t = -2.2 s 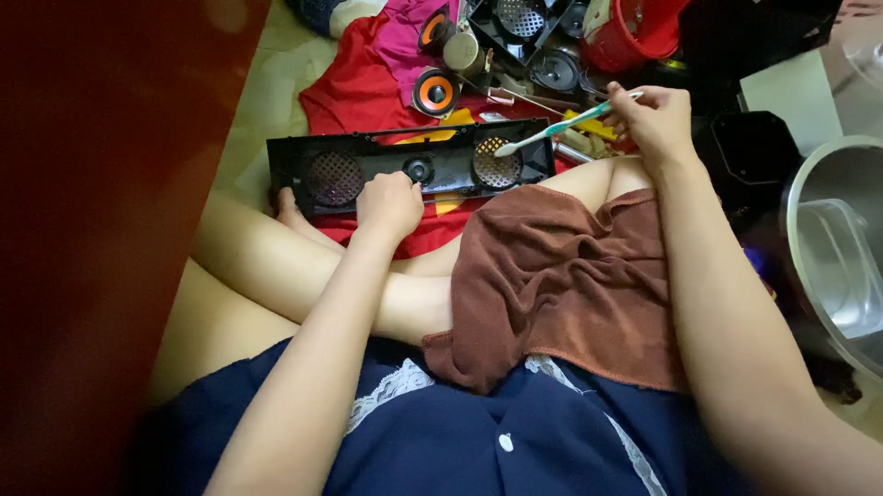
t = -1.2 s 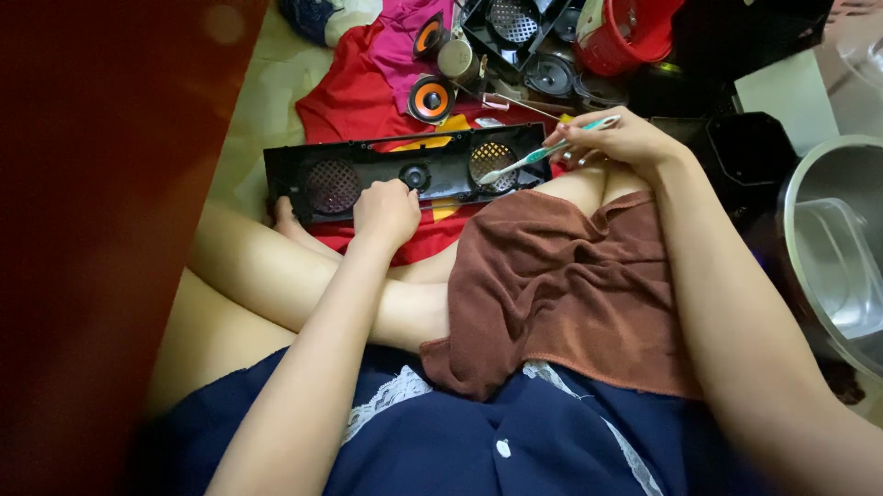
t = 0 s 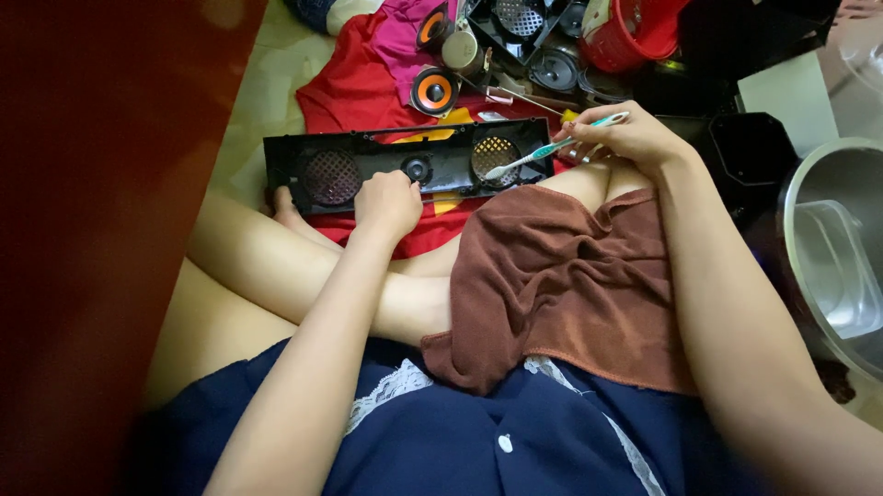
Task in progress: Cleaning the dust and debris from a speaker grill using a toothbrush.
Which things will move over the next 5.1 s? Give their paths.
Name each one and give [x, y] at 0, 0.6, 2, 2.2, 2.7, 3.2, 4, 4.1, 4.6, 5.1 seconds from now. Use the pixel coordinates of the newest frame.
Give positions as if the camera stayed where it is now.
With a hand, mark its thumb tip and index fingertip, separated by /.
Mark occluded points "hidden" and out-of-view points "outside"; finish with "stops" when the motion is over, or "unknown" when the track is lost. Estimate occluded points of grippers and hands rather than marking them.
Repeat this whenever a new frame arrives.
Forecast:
white and teal toothbrush: [555, 146] [573, 129] [565, 145] [566, 141] [578, 139] [554, 141] [549, 152] [552, 146] [553, 150] [571, 125]
right hand: [563, 128]/[561, 133] [593, 112]/[585, 114] [576, 126]/[576, 132] [582, 122]/[582, 126] [596, 102]/[591, 120] [567, 116]/[569, 125] [554, 153]/[551, 142] [558, 142]/[556, 131] [563, 143]/[560, 133] [586, 117]/[582, 115]

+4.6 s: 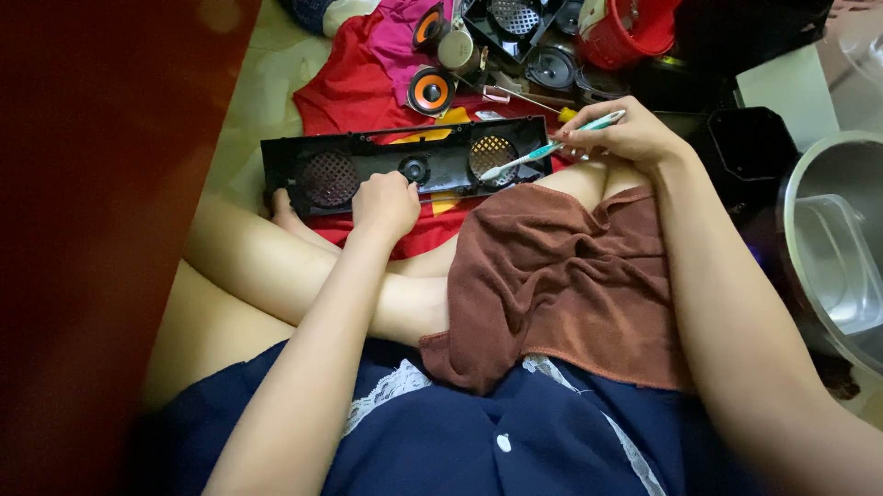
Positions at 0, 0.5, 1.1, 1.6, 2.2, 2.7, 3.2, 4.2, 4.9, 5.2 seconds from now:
white and teal toothbrush: [550, 147] [568, 121] [571, 133] [557, 130] [563, 135] [573, 119] [575, 127] [555, 148] [574, 128] [567, 129]
right hand: [560, 139]/[558, 130] [583, 114]/[579, 111] [583, 122]/[582, 117] [567, 128]/[566, 115] [580, 126]/[577, 117] [591, 115]/[584, 109] [588, 120]/[586, 110] [563, 141]/[559, 129] [591, 119]/[586, 115] [585, 121]/[581, 117]

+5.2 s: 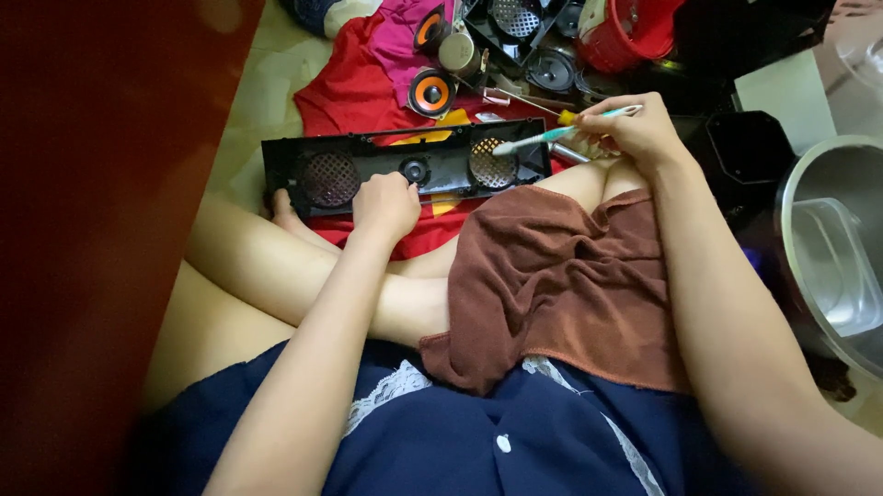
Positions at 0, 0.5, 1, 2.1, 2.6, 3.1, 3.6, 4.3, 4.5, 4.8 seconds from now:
white and teal toothbrush: [566, 131] [557, 133] [555, 145] [567, 129] [554, 140] [554, 148] [567, 133] [570, 137] [574, 128] [551, 146]
right hand: [584, 123]/[580, 119] [569, 128]/[569, 118] [564, 137]/[562, 127] [583, 121]/[579, 117] [566, 134]/[567, 123] [568, 138]/[563, 127] [581, 124]/[580, 116] [586, 127]/[587, 120] [586, 118]/[587, 112] [556, 142]/[557, 128]

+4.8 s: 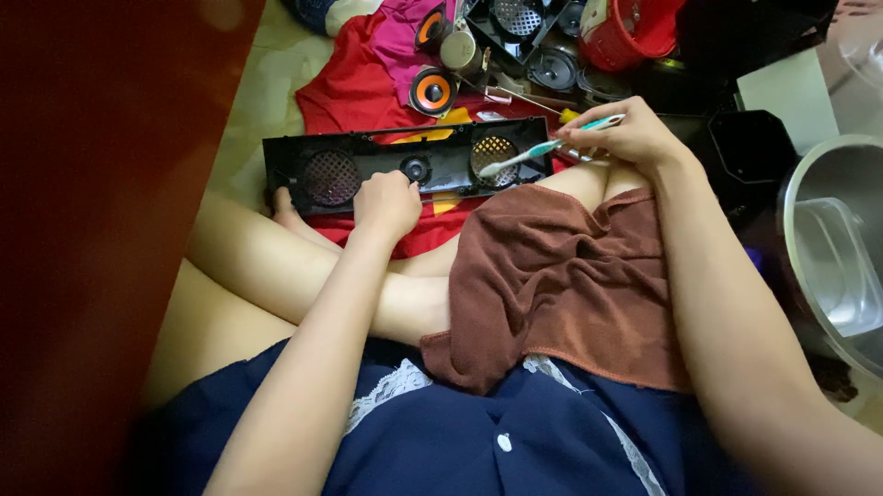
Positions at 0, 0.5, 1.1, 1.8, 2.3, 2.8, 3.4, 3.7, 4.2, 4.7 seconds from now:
white and teal toothbrush: [552, 145] [554, 145] [564, 134] [579, 122] [599, 111] [595, 115] [590, 128] [589, 123] stops
right hand: [557, 140]/[558, 126] [565, 136]/[565, 124] [581, 126]/[582, 116] [595, 113]/[595, 106] [628, 73]/[618, 93] [622, 77]/[612, 98] [617, 79]/[612, 103] [614, 80]/[607, 104] stops

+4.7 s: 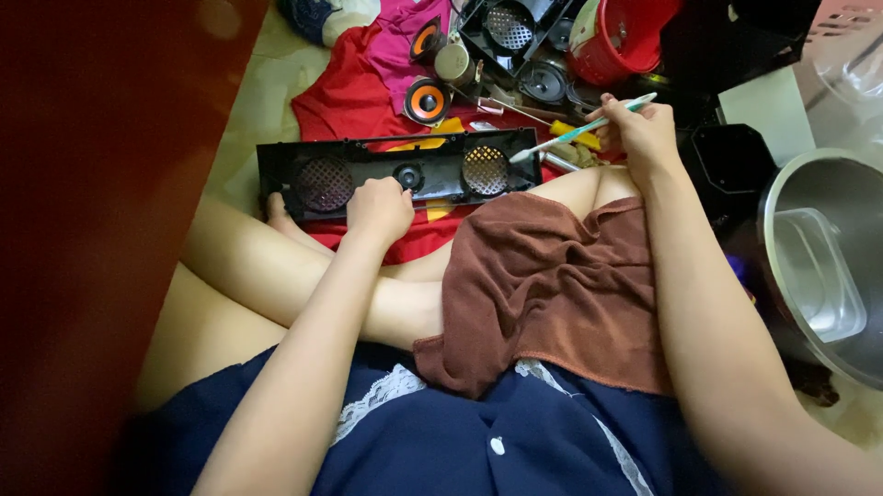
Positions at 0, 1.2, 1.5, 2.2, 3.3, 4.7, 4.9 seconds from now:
white and teal toothbrush: [582, 130] [585, 129] [589, 136] [589, 129] [588, 129] [615, 112] [614, 111]
left hand: [404, 194]/[395, 204] [404, 196]/[396, 207] [404, 195]/[397, 207] [404, 194]/[396, 205] [406, 171]/[399, 192] [393, 164]/[388, 160] [394, 151]/[391, 144]
right hand: [604, 97]/[598, 115] [608, 97]/[602, 114] [610, 102]/[604, 118] [613, 97]/[606, 113] [614, 96]/[608, 110] [653, 83]/[643, 89] [651, 82]/[645, 89]

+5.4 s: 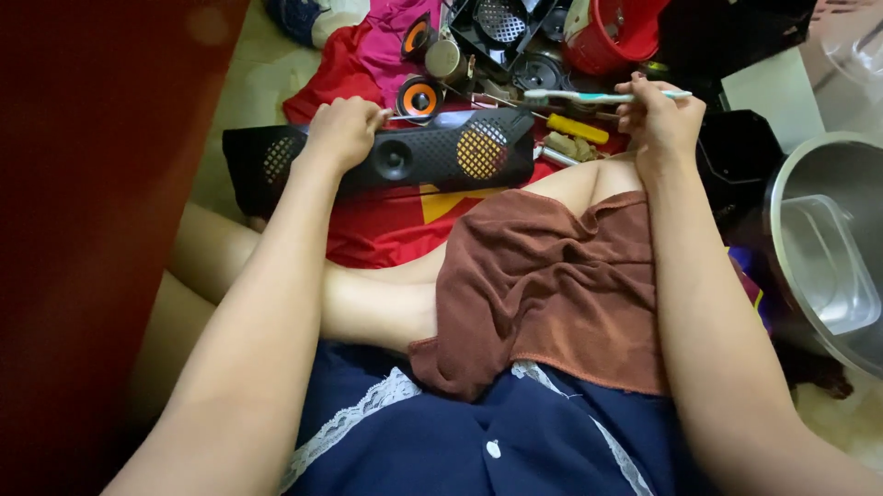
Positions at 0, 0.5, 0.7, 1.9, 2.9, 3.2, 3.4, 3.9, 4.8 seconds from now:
white and teal toothbrush: [606, 98] [530, 142] [523, 148] [524, 150] [527, 139] [532, 142] [529, 147] [532, 140] [535, 133]
left hand: [384, 115]/[370, 129] [415, 157]/[383, 126] [420, 186]/[382, 129] [410, 190]/[382, 136] stops
right hand: [639, 76]/[631, 82] [563, 139]/[560, 130] [542, 154]/[542, 148] [529, 155]/[540, 156] [540, 149]/[540, 146] [530, 145]/[542, 161] [521, 151]/[541, 162] [527, 145]/[546, 156] [528, 140]/[548, 153]

